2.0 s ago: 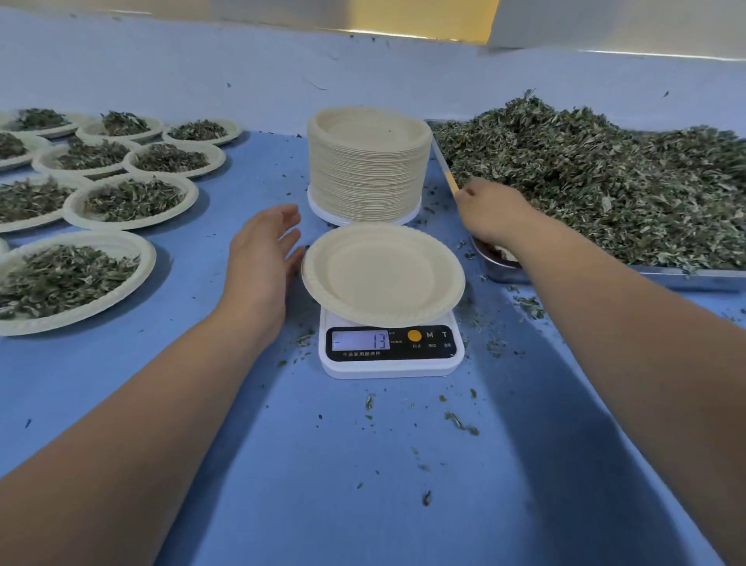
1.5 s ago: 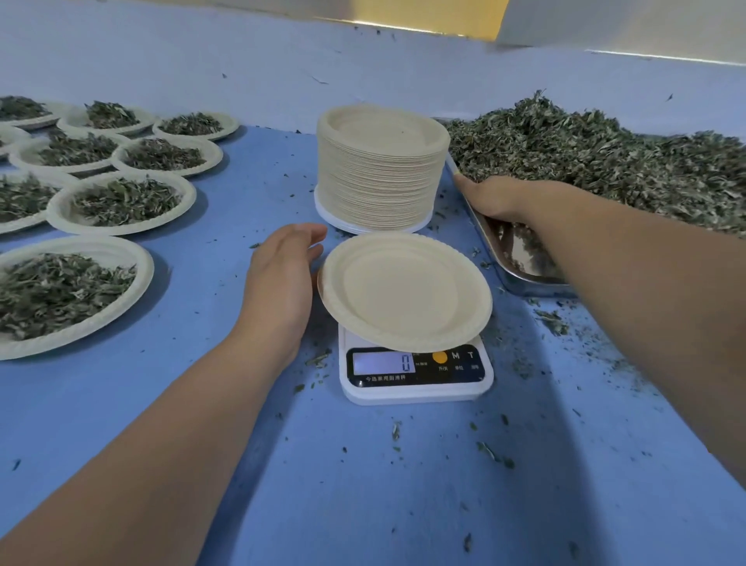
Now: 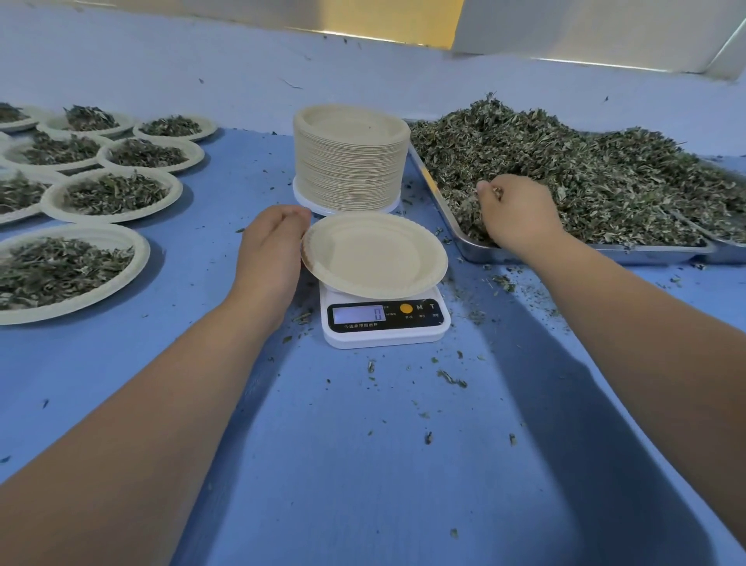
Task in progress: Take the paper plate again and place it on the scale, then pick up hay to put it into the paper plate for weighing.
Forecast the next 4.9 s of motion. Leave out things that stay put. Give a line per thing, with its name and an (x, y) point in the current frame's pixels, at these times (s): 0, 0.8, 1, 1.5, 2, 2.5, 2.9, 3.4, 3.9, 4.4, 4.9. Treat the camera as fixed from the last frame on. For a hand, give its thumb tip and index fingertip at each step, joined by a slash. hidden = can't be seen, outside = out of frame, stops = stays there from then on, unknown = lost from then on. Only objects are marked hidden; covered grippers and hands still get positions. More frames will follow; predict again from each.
handful of dried green hay: (495, 208) (366, 248) (386, 254) stops
handful of dried green hay: hidden hidden hidden hidden hidden hidden (473, 214) (479, 210) (349, 241) (353, 250) hidden
left hand: (299, 219)/(313, 213) (318, 223)/(328, 212) (320, 223)/(331, 213) (315, 224)/(328, 216) (307, 224)/(324, 218) (302, 223)/(321, 218) (298, 225)/(318, 217) (302, 225)/(318, 217) (301, 224)/(322, 218) (324, 230)/(327, 214) (340, 230)/(335, 207)
right hand: (481, 180)/(491, 212) (351, 215)/(358, 217) (384, 185)/(379, 209) (475, 210)/(483, 222) (457, 208)/(479, 233) (455, 210)/(476, 233) (455, 204)/(479, 241) (468, 189)/(485, 226) (304, 199)/(331, 209) (365, 214)/(370, 211) (417, 225)/(410, 215)

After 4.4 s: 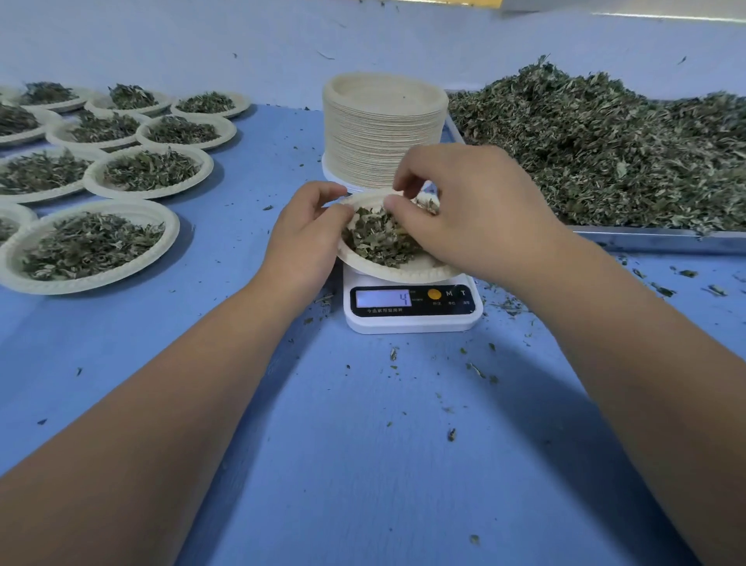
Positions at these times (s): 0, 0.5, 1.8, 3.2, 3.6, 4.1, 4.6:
small clump of dried green hay: hidden hidden (422, 183) (397, 182) (505, 123) hidden hidden
left hand: (349, 207)/(353, 191) (366, 207)/(361, 182) (361, 204)/(363, 190) (389, 196)/(381, 172) (388, 199)/(391, 170) (357, 185)/(376, 200) (357, 187)/(374, 198)
right hand: (392, 190)/(398, 187) (450, 203)/(443, 192) (404, 181)/(400, 156) (377, 184)/(380, 174) (473, 119)/(474, 109) (507, 192)/(498, 181) (438, 210)/(461, 248)

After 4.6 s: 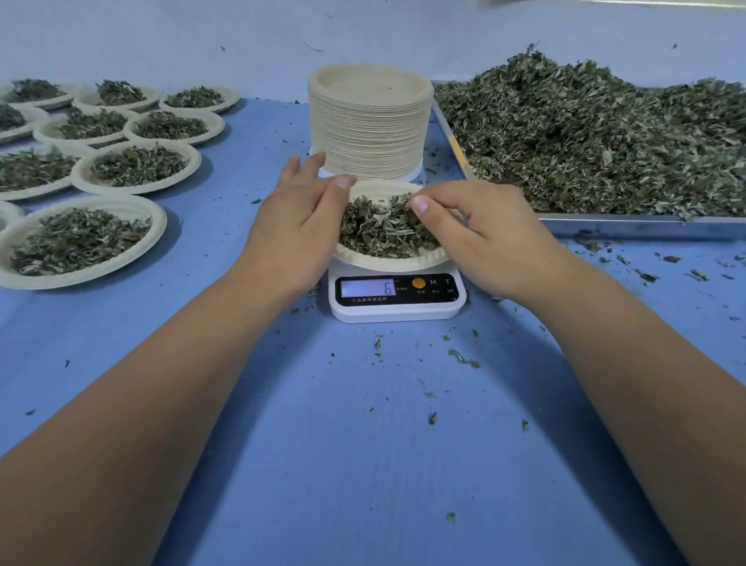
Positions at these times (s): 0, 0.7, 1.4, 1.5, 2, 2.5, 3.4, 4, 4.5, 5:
pinch of dried green hay: hidden hidden hidden hidden (495, 178) (395, 198) hidden hidden hidden hidden
left hand: (339, 178)/(358, 189) (311, 173)/(338, 177) (303, 191)/(322, 205) (305, 193)/(324, 212) (302, 189)/(328, 204) (298, 186)/(320, 187) (316, 187)/(341, 182) (314, 186)/(341, 189) (316, 188)/(341, 187) (315, 186)/(336, 182)
right hand: (419, 199)/(443, 237) (478, 179)/(477, 189) (476, 217)/(507, 226) (470, 192)/(497, 201) (478, 164)/(507, 213) (345, 130)/(373, 161) (493, 180)/(504, 187) (496, 192)/(517, 214) (492, 187)/(522, 211) (489, 183)/(499, 207)

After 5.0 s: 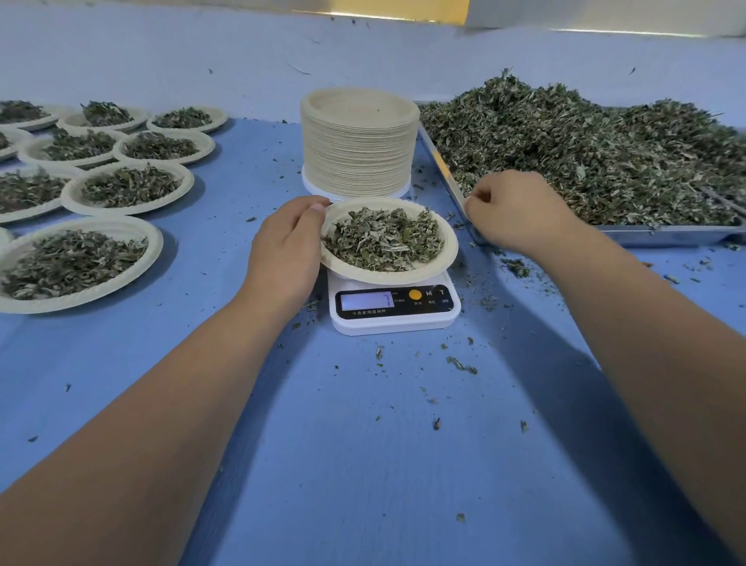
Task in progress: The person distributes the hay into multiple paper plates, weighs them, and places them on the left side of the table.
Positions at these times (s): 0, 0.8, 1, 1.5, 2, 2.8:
beige paper plate: (386, 240) (365, 232) (354, 230) (113, 304) outside outside
handful of dried green hay: (382, 238) (360, 229) (350, 227) (116, 303) outside outside
left hand: (313, 204)/(332, 200) (295, 201)/(307, 186) (281, 219)/(288, 197) outside/(27, 256) outside (232, 250)/(243, 223)
right hand: (476, 198)/(486, 221) (412, 257)/(420, 248) (398, 278)/(397, 243) (194, 367)/(201, 313) outside/(36, 410) (274, 308)/(238, 312)

